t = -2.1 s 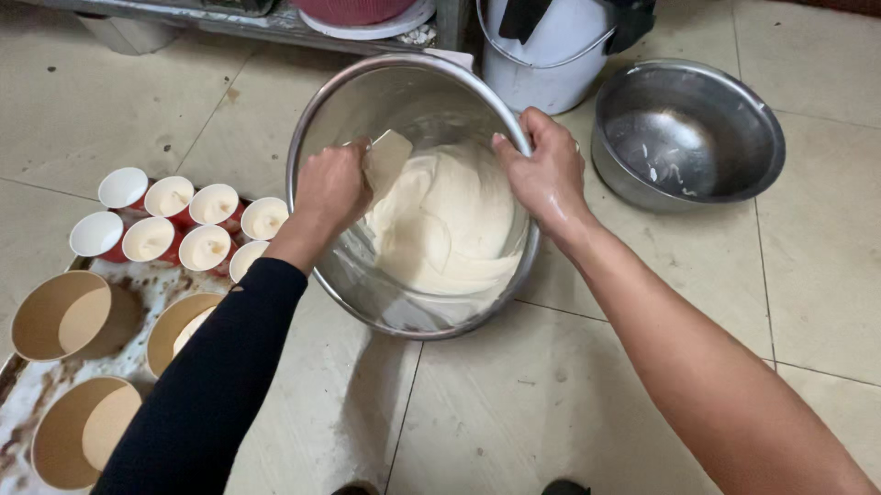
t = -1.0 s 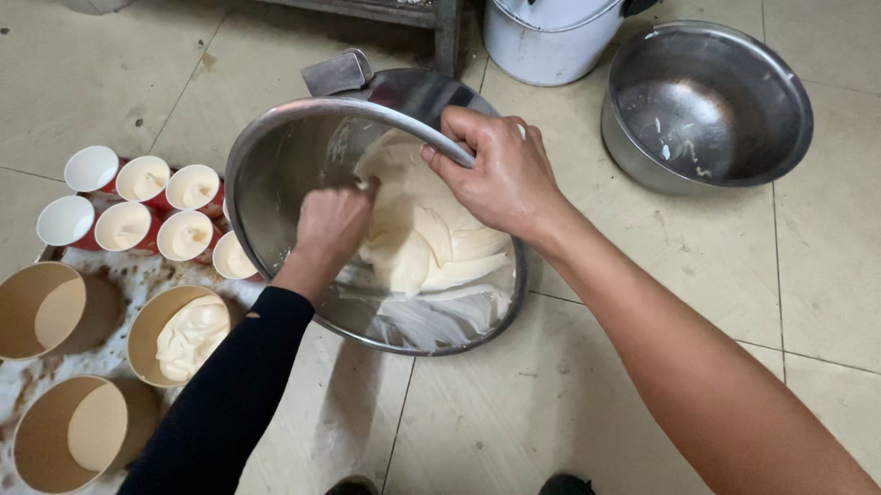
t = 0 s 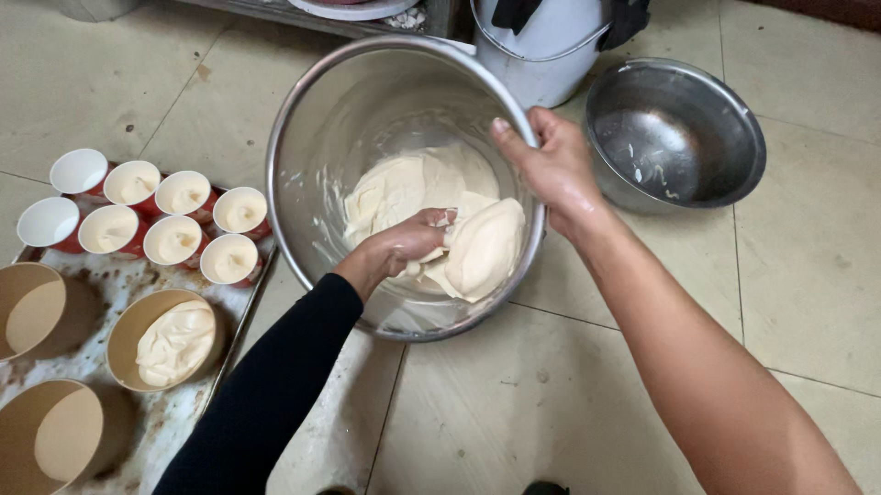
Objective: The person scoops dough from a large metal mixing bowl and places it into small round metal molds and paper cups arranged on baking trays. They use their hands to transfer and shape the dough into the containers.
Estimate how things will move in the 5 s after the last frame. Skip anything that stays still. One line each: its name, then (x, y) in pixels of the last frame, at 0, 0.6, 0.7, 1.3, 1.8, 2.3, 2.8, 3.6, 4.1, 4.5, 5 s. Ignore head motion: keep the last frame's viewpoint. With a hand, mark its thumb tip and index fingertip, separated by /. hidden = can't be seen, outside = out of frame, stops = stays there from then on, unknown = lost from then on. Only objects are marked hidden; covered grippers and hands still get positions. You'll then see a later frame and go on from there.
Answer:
large steel mixing bowl: (406, 190) (440, 140) (444, 148) (444, 148) (444, 148) (444, 148) (469, 143) (384, 222) (383, 216) (374, 223) (426, 173)
plastic dough scraper: (476, 247) (258, 156) (184, 188) outside (86, 391) outside (396, 90) (430, 268) (406, 234) (418, 255) (477, 246)
left hand: (452, 244)/(461, 218) (237, 174)/(254, 124) (160, 211)/(173, 162) outside (58, 429)/(42, 406) outside (370, 102)/(367, 57) (412, 256)/(412, 248) (393, 251)/(406, 227) (406, 259)/(411, 242) (451, 239)/(452, 211)
right hand: (495, 126)/(511, 147) (509, 137)/(581, 106) (490, 121)/(560, 58) (183, 251)/(186, 239) (192, 273)/(195, 263) (337, 92)/(372, 60) (582, 165)/(596, 144) (457, 146)/(495, 156) (443, 146)/(478, 158) (429, 156)/(469, 167) (528, 124)/(532, 115)

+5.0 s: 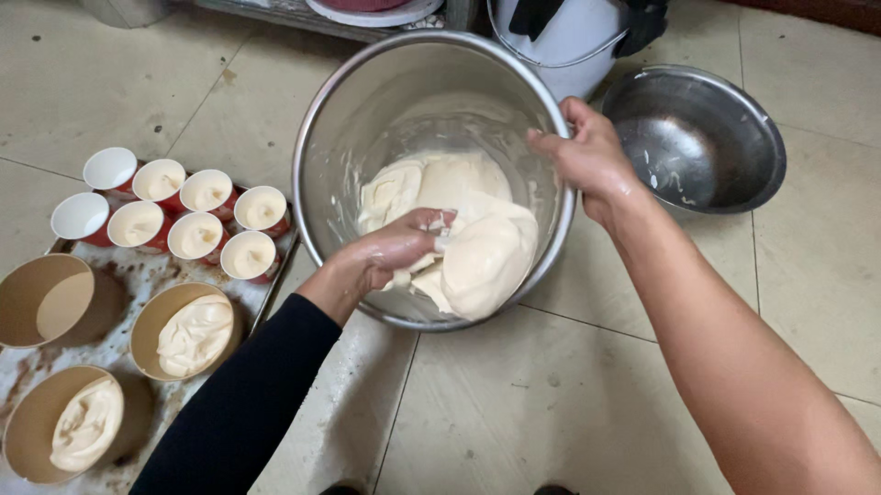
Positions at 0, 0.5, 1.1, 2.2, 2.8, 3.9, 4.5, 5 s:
large steel mixing bowl: (434, 182) (496, 148) (532, 157) (532, 157) (532, 157) (454, 187) (428, 194) (420, 194)
plastic dough scraper: (479, 256) (395, 147) (179, 351) (28, 376) (337, 89) (413, 202) (430, 239) (393, 178)
left hand: (453, 247)/(457, 219) (371, 140)/(390, 126) (163, 354)/(160, 331) (20, 404)/outside (308, 122)/(323, 92) (408, 201)/(408, 203) (414, 229)/(431, 218) (373, 191)/(377, 176)
right hand: (534, 140)/(538, 130) (593, 183)/(610, 153) (306, 229)/(303, 204) (276, 261)/(275, 249) (536, 110)/(571, 86) (549, 123)/(568, 131) (517, 136)/(535, 142) (500, 141)/(517, 145)

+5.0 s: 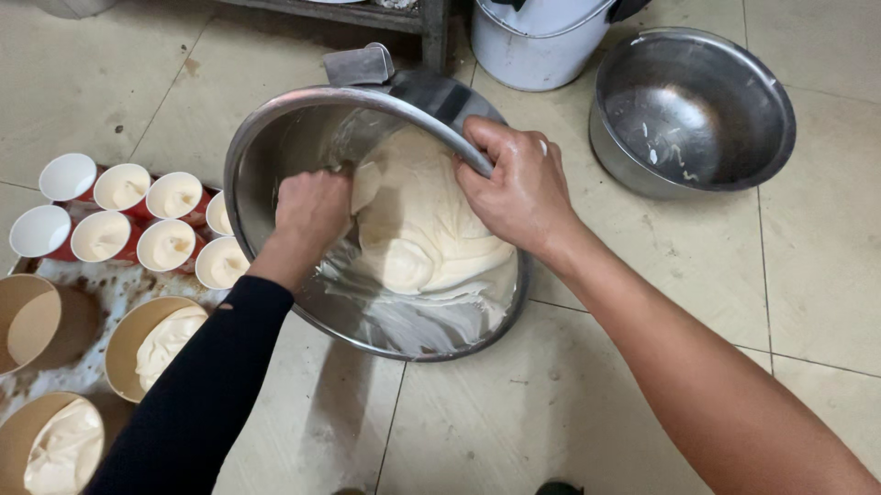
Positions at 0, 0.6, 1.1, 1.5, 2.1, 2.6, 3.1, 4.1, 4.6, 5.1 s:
large steel mixing bowl: (377, 219) (419, 182) (492, 148) (477, 157) (477, 157) (477, 157) (477, 157) (478, 183) (432, 234) (414, 233)
plastic dough scraper: (361, 188) (489, 252) (434, 133) (217, 186) outside (51, 284) outside (481, 138) (470, 198) (462, 244)
left hand: (339, 203)/(344, 186) (468, 246)/(474, 223) (412, 138)/(435, 108) (188, 198)/(207, 173) outside (32, 324)/(22, 298) outside (440, 142)/(464, 108) (488, 169)/(489, 168) (442, 244)/(456, 235)
right hand: (462, 160)/(482, 164) (512, 111)/(540, 141) (594, 172)/(591, 168) (497, 127)/(531, 69) (179, 203)/(191, 207) (168, 197)/(181, 204) (234, 121)/(243, 121) (597, 113)/(613, 132) (503, 146)/(537, 159) (477, 148)/(497, 156)

